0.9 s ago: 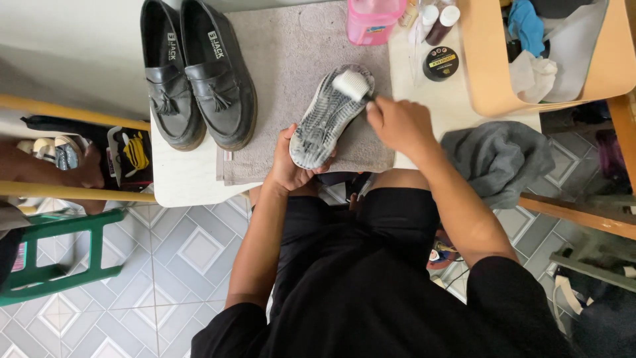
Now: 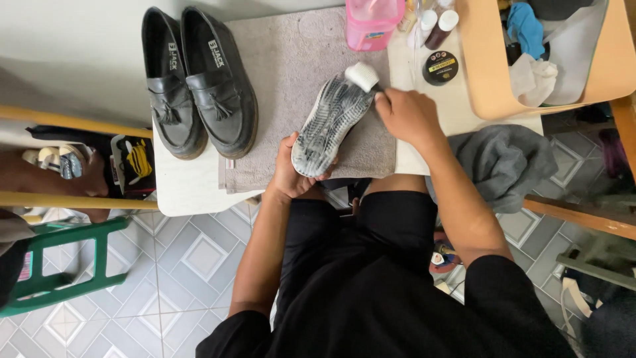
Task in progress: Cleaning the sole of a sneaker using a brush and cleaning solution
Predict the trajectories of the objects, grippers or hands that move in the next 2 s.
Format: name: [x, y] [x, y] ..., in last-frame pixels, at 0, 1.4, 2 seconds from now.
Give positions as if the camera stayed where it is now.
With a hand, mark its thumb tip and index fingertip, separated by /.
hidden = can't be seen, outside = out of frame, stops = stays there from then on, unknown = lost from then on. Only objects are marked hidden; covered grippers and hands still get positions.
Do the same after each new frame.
small brush with white foamy head: [364, 78] [336, 88] [340, 82]
right hand: [377, 96]/[388, 111] [359, 97]/[368, 116] [363, 91]/[380, 113]

